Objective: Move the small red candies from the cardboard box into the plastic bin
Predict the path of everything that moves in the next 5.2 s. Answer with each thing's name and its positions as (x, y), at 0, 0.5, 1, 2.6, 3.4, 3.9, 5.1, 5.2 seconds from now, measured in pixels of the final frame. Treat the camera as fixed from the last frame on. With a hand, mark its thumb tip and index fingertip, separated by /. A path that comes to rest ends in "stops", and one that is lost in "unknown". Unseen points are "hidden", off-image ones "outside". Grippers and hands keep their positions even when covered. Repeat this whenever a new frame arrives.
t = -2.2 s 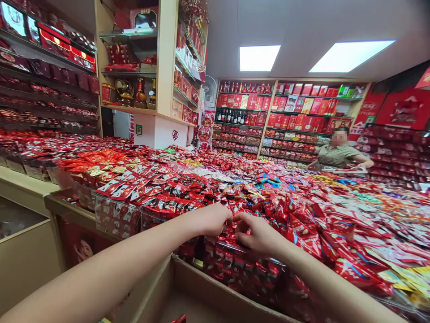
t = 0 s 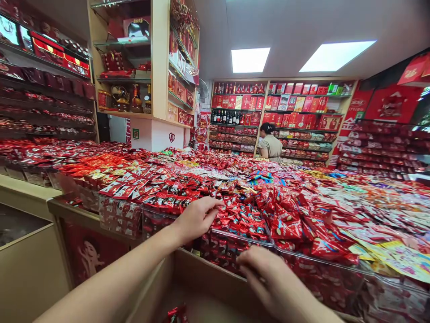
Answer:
small red wrapped candy: hidden hidden hidden (257, 264) (238, 193) hidden hidden hidden
small red wrapped candy: hidden hidden hidden hidden hidden hidden outside (252, 277)
left hand: (220, 216)/(227, 214) (222, 277)/(232, 274) (242, 262)/(258, 258) (242, 272)/(245, 261) (252, 318)/(263, 298) outside outside/(231, 316) outside/(228, 316)

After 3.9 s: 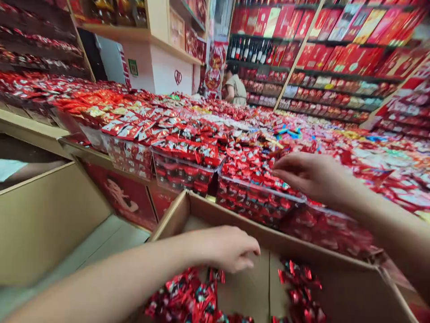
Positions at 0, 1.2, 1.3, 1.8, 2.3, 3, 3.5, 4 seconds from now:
small red wrapped candy: hidden (257, 272) (280, 227) hidden hidden hidden hidden hidden
left hand: (252, 269)/(261, 259) (240, 271)/(242, 249) (237, 271)/(238, 248) (235, 273)/(238, 247) (233, 273)/(238, 246) (232, 274)/(236, 247) (233, 271)/(237, 246) (232, 270)/(239, 245)
right hand: (274, 175)/(272, 174) (266, 282)/(255, 269) (286, 237)/(279, 217) (272, 157)/(275, 156) (271, 157)/(274, 157) (286, 150)/(287, 152) (279, 164)/(282, 163) unknown

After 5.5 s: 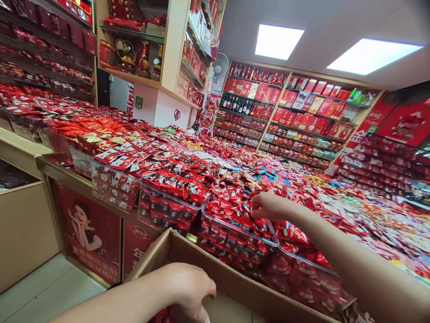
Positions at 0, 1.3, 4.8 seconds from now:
left hand: outside/(216, 297) outside/(219, 295) (233, 182)/(231, 184)
right hand: (254, 215)/(257, 217) outside unknown

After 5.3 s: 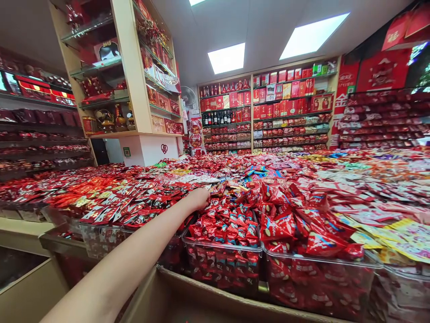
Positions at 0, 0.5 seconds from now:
left hand: (216, 201)/(210, 201) outside

